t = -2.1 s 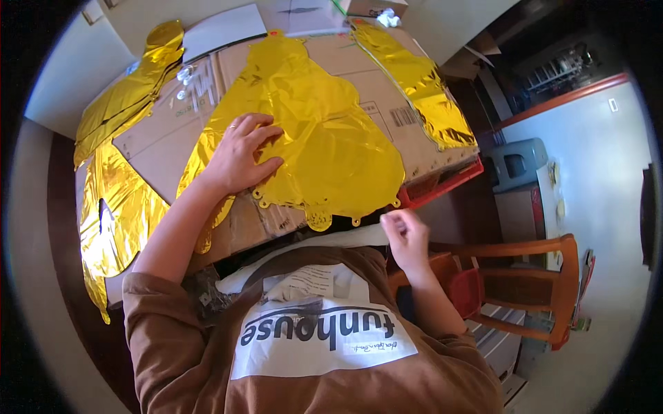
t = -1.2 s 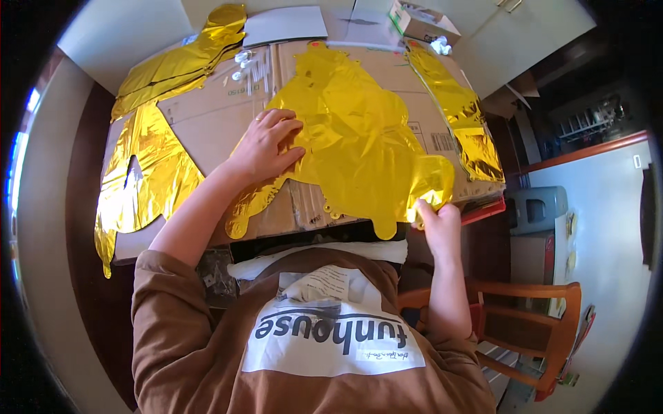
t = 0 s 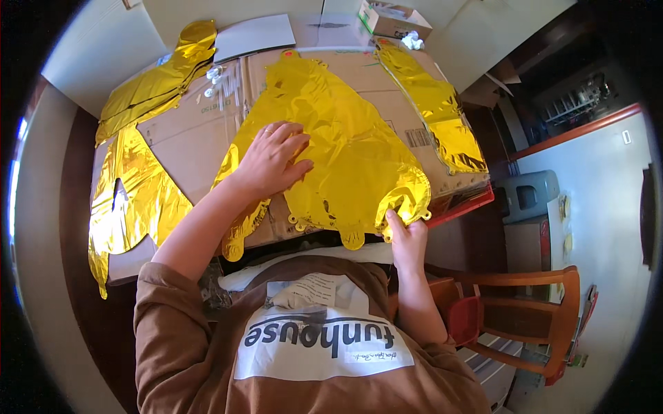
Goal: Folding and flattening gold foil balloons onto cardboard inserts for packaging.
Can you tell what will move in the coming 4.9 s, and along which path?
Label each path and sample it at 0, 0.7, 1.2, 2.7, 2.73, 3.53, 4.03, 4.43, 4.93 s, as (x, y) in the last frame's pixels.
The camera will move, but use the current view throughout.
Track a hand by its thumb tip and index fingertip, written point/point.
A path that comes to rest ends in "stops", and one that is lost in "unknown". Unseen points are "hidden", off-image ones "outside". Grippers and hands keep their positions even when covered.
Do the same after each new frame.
gold foil letter balloon bundle: (319, 151) (319, 150) (322, 150) (322, 154) (322, 153) (323, 144) (323, 145) (319, 143) (313, 140)
left hand: (307, 164)/(306, 136) (309, 174)/(316, 143) (313, 176)/(319, 145) (301, 171)/(324, 145) (302, 171)/(324, 145) (340, 181)/(355, 163) stops
right hand: (389, 211)/(386, 207) (393, 210)/(389, 206) (392, 210)/(389, 207) (361, 202)/(359, 182) (361, 202)/(359, 182) (363, 221)/(359, 194) (370, 225)/(361, 213) (386, 193)/(380, 174) (366, 109)/(375, 106)

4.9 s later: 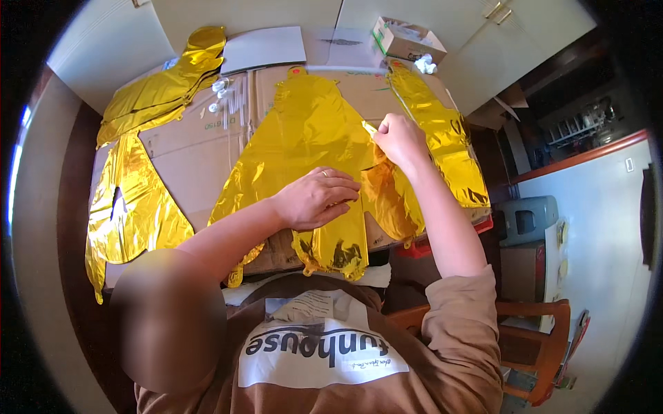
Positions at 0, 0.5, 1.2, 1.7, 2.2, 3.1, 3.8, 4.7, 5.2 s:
gold foil letter balloon bundle: (316, 166) (314, 166) (319, 170) (320, 173) (319, 168) (302, 177) (303, 178) (316, 178) (316, 175)
left hand: (344, 209)/(354, 195) (345, 213)/(356, 198) (335, 161)/(340, 153) (334, 139)/(344, 127) (278, 145)/(281, 119) (258, 191)/(252, 159) (255, 182)/(252, 154) (328, 210)/(325, 150) unknown
right hand: (372, 136)/(382, 133) (365, 140)/(360, 131) (345, 159)/(344, 147) (345, 159)/(341, 144) (351, 162)/(346, 150) (341, 159)/(336, 147) (342, 156)/(337, 144) (354, 158)/(356, 143) (407, 238)/(410, 245)

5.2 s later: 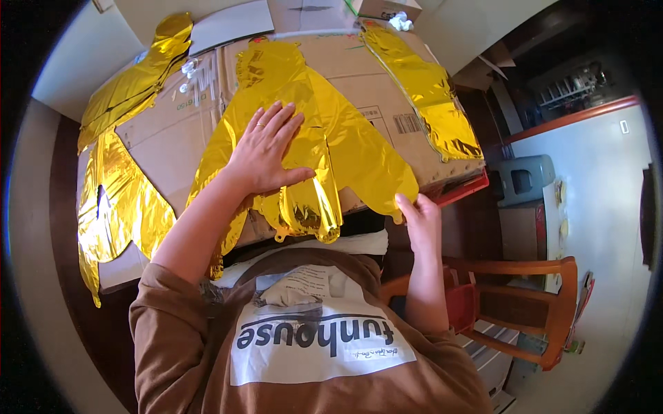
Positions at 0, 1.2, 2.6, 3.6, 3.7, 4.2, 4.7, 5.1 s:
gold foil letter balloon bundle: (296, 140) (287, 140) (286, 143) (277, 157) (274, 158) (280, 151) (290, 146) (287, 148)
right hand: (399, 196)/(403, 203) (321, 143)/(319, 119) (339, 234)/(334, 194) (311, 164)/(308, 137) (310, 162)/(307, 136) (312, 160)/(305, 138) (319, 145)/(310, 135) (306, 151)/(298, 135)

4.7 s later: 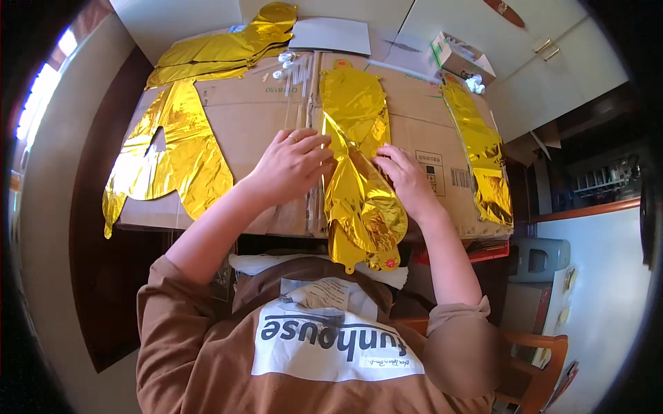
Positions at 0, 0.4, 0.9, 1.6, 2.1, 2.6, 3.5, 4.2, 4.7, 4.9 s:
left hand: (324, 173)/(331, 155) (326, 171)/(337, 143) (324, 168)/(338, 140) (315, 166)/(330, 141) (325, 160)/(335, 133) (333, 163)/(346, 128) (333, 166)/(347, 129) (329, 164)/(343, 129) (328, 186)/(342, 150) (329, 185)/(345, 149)
right hand: (383, 172)/(378, 161) (376, 173)/(374, 157) (334, 256)/(327, 229) (341, 227)/(339, 201) (382, 159)/(383, 137) (385, 150)/(388, 123) (329, 260)/(325, 226) (387, 183)/(388, 165) stops

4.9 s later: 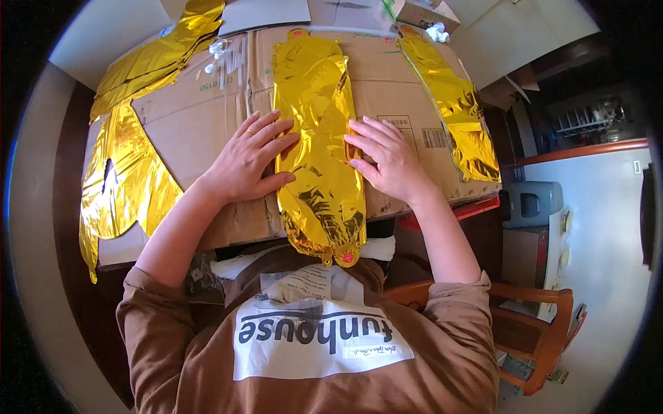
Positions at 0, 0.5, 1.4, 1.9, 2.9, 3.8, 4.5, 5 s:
gold foil letter balloon bundle: (319, 145) (320, 144) (316, 145) (315, 146) (323, 147) (325, 143) (311, 122) (311, 144)
FALL printed cardboard insert: (264, 13) (264, 13) (264, 13) (264, 13) (264, 13) (264, 13) (260, 12) outside
left hand: (287, 175)/(296, 132) (290, 178)/(300, 134) (282, 152)/(291, 117) (282, 152)/(291, 117) (306, 157)/(301, 120) (311, 155)/(306, 118) (318, 141)/(306, 110) (272, 110)/(264, 84)
right hand: (353, 163)/(350, 137) (356, 182)/(356, 151) (316, 220)/(305, 187) (292, 236)/(283, 206) (374, 201)/(378, 202) (347, 125)/(348, 99) (288, 28)/(288, 26) outside

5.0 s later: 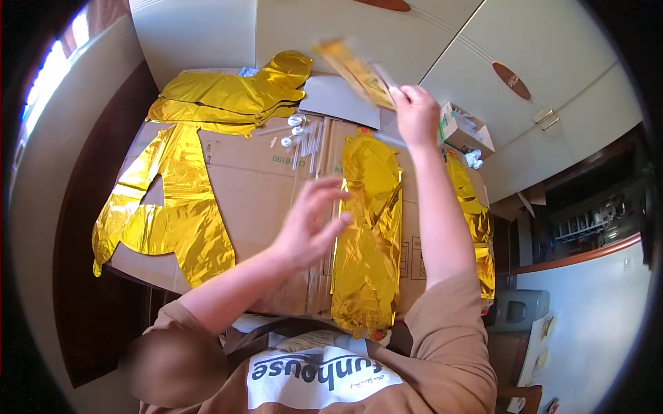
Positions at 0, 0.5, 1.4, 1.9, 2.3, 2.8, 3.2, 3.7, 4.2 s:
FALL printed cardboard insert: (357, 72) (347, 246) (294, 338) (304, 333) (304, 342) (312, 360) (308, 377) (321, 362) (365, 244)
left hand: (345, 217)/(341, 188) (287, 210)/(293, 209) (258, 303)/(264, 292) (252, 280)/(261, 285) (278, 308)/(287, 310) (296, 319)/(305, 322) (313, 327)/(323, 326) (270, 340)/(283, 331) (222, 340)/(225, 332)
right hand: (393, 96)/(392, 100) (398, 258)/(390, 242) (348, 326)/(338, 318) (365, 317)/(354, 305) (363, 319)/(355, 310) (350, 321)/(355, 297) (318, 359)/(320, 355) (362, 329)/(362, 324) (362, 200)/(364, 188)

